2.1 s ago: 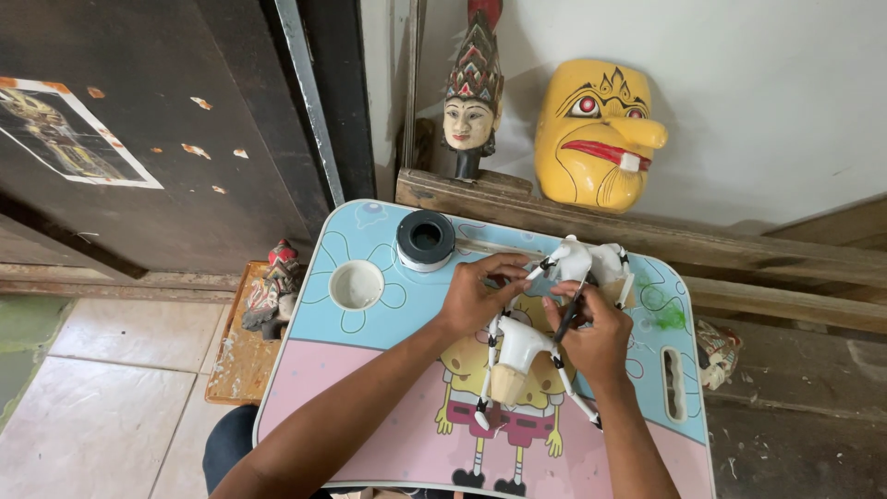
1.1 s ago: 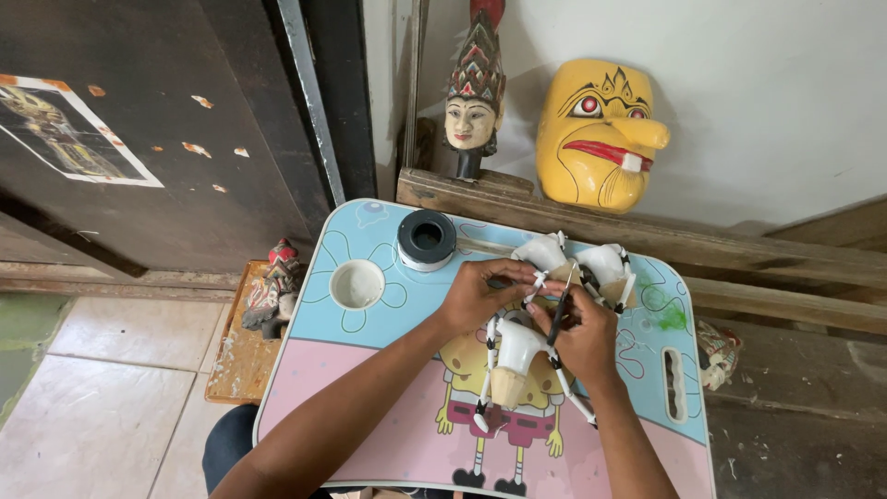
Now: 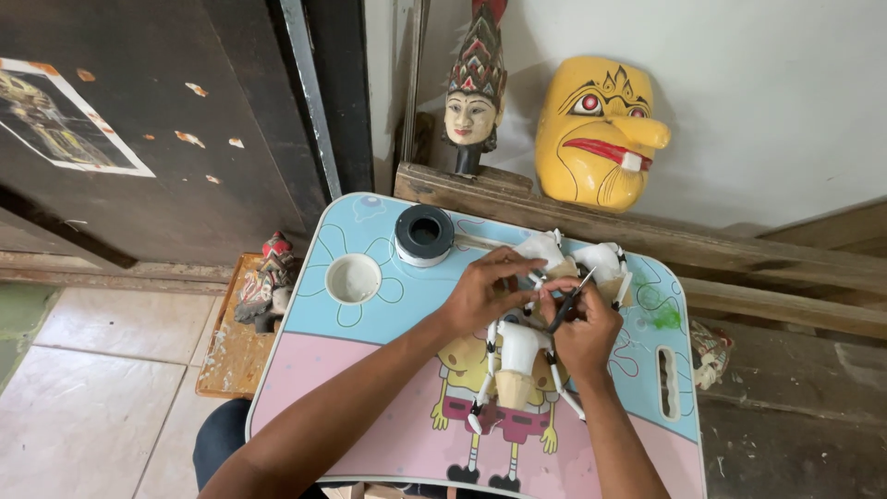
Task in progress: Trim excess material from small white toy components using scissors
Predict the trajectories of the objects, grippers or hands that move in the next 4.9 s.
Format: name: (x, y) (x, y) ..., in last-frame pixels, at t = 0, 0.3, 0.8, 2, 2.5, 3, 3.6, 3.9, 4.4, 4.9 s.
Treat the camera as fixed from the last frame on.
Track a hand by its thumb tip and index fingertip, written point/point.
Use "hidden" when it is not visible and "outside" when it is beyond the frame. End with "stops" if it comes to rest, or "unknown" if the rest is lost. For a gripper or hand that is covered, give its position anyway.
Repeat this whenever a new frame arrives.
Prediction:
black-handled scissors: (568, 302) (574, 304) (581, 303) (553, 321) (541, 327) (540, 324) (554, 327) (539, 323) stops
left hand: (540, 295)/(543, 265) (542, 297)/(553, 282) (539, 296)/(551, 282) (527, 281)/(529, 272) (524, 278)/(526, 274) (523, 279)/(523, 273) (536, 285)/(538, 283) (524, 281)/(521, 273) stops
right hand: (545, 291)/(554, 284) (547, 291)/(556, 286) (548, 292)/(562, 287) (524, 334)/(524, 317) (516, 340)/(512, 328) (511, 340)/(511, 325) (524, 340)/(525, 332) (505, 336)/(521, 343) (505, 332)/(513, 335) (509, 329)/(515, 328)

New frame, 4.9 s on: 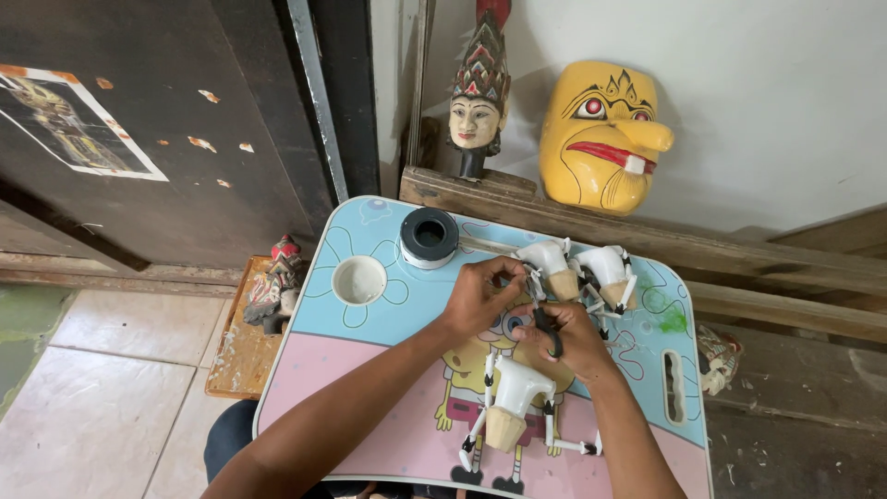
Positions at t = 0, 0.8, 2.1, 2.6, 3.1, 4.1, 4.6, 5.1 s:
black-handled scissors: (543, 322) (544, 319) (567, 301) (565, 301) (553, 288) (585, 286) stops
white puppet torso with jointed arms: (514, 394) (514, 394) (514, 394) (514, 394) (514, 394) (514, 394) (523, 383) (524, 294)
left hand: (524, 282)/(525, 278) (527, 289)/(529, 284) (490, 259)/(514, 242) (556, 338)/(551, 277) (540, 312)/(542, 260) (527, 294)/(529, 279) (529, 379)/(534, 352) (527, 275)/(523, 254)
right hand: (513, 329)/(519, 328) (512, 330)/(517, 330) (539, 295)/(551, 281) (530, 299)/(547, 281) (529, 308)/(551, 268) (568, 292)/(606, 264) (568, 288)/(607, 261) (571, 286)/(611, 260)

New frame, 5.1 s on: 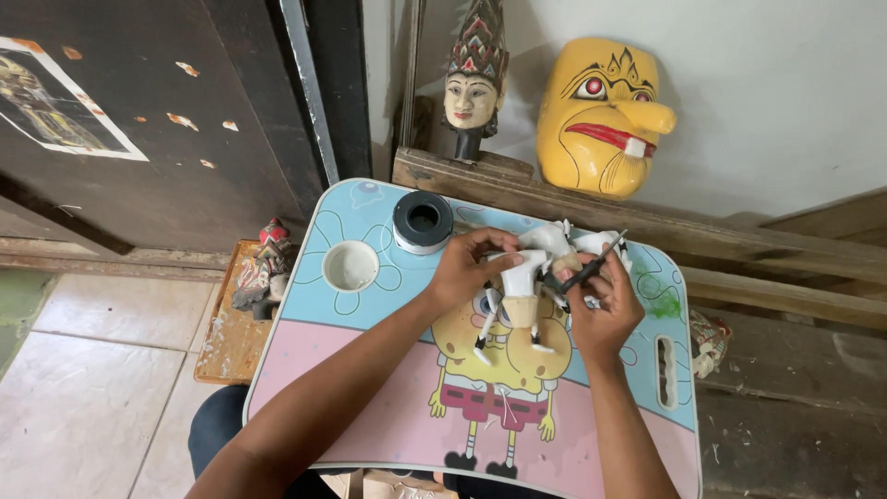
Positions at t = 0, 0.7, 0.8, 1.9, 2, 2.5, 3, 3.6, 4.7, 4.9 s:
black-handled scissors: (588, 269) (563, 273) (563, 270) (561, 271) (559, 274) (532, 298) (597, 278) (581, 269) (572, 265) (570, 265)
left hand: (523, 261)/(519, 240) (502, 267)/(521, 226) (511, 266)/(519, 229) (520, 253)/(520, 247) (517, 251)/(518, 248) (513, 250)/(515, 249) (530, 267)/(519, 238) (508, 248)/(512, 230) stops
right hand: (567, 272)/(608, 246) (545, 279)/(581, 250) (544, 279)/(579, 249) (543, 282)/(579, 252) (540, 285)/(575, 254) (516, 321)/(523, 276) (581, 284)/(606, 257) (563, 271)/(591, 248) (552, 273)/(585, 243) (549, 274)/(581, 244)

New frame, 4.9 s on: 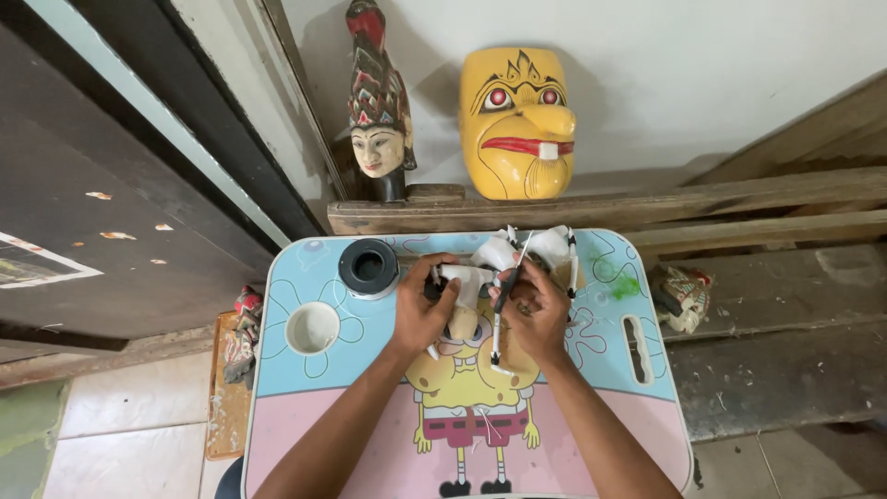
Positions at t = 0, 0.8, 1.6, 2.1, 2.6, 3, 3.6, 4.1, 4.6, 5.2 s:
black-handled scissors: (511, 279) (503, 278) (501, 281) (498, 284) (490, 296) (528, 269) (511, 283) (505, 288) stops
left hand: (450, 278)/(453, 258) (439, 275)/(446, 269) (436, 270)/(445, 273) (445, 277)/(447, 260) (494, 324)/(484, 282) (447, 275)/(449, 256) (449, 279)/(447, 270) (430, 282)/(442, 266) (470, 300)/(453, 279) (445, 286)/(447, 263)
right hand: (494, 292)/(517, 256) (488, 295)/(508, 259) (484, 295)/(504, 259) (486, 297)/(505, 258) (484, 311)/(499, 267) (526, 276)/(534, 247) (503, 285)/(519, 260) (494, 300)/(511, 265) stops

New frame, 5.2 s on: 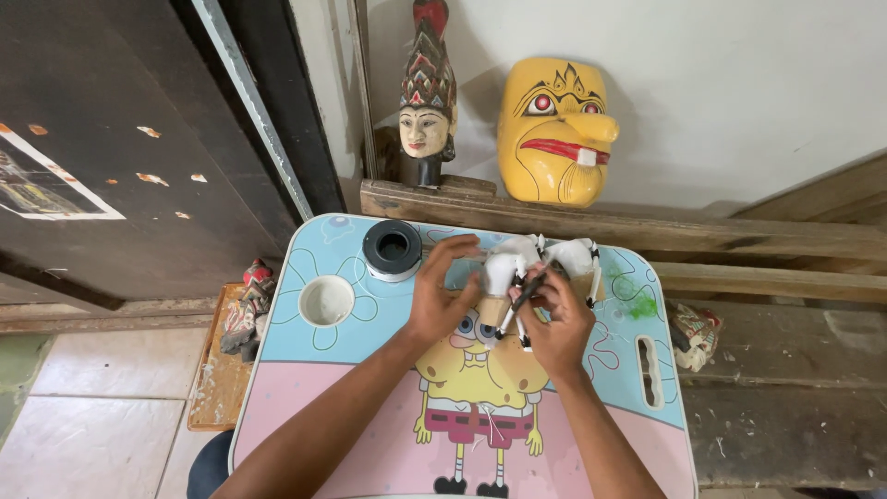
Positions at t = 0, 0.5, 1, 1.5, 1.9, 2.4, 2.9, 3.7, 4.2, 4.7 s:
black-handled scissors: (531, 287) (544, 284) (559, 274) (561, 274) (538, 292) (481, 319) (488, 321) (498, 315) stops
white puppet torso with jointed arms: (500, 279) (502, 279) (507, 272) (506, 272) (509, 266) (510, 268) (511, 267) stops
left hand: (473, 272)/(480, 248) (471, 288)/(487, 237) (480, 270)/(476, 247) (488, 271)/(475, 253) (484, 265)/(480, 249) (479, 263)/(479, 257) (476, 261)/(478, 259) (483, 265)/(487, 263) stops
right hand: (514, 294)/(540, 260) (520, 301)/(543, 266) (533, 287)/(558, 260) (536, 279)/(565, 257) (516, 297)/(547, 269) (467, 343)/(471, 301) (476, 349)/(474, 311) (488, 337)/(482, 306) (489, 333)/(483, 307) (492, 330)/(487, 314)

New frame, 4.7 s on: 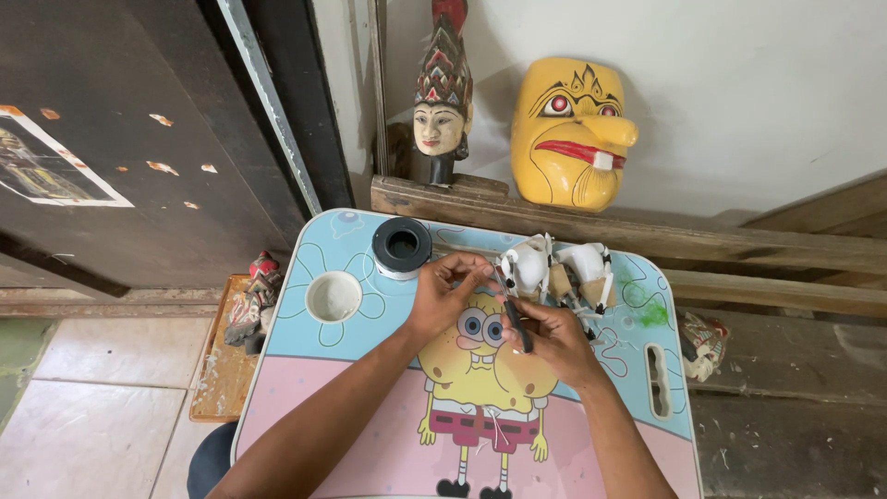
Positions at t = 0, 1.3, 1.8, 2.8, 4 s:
black-handled scissors: (513, 313) (517, 313) (516, 318) (524, 316) (589, 288)
white puppet torso with jointed arms: (529, 269) (528, 270) (529, 271) (533, 270) (506, 263)
left hand: (493, 267)/(494, 267) (494, 273)/(496, 274) (499, 278)/(500, 277) (494, 270)/(499, 272) (519, 297)/(513, 259)
right hand: (502, 332)/(497, 316) (504, 333)/(499, 302) (506, 339)/(499, 317) (506, 334)/(503, 313) (564, 281)/(600, 263)

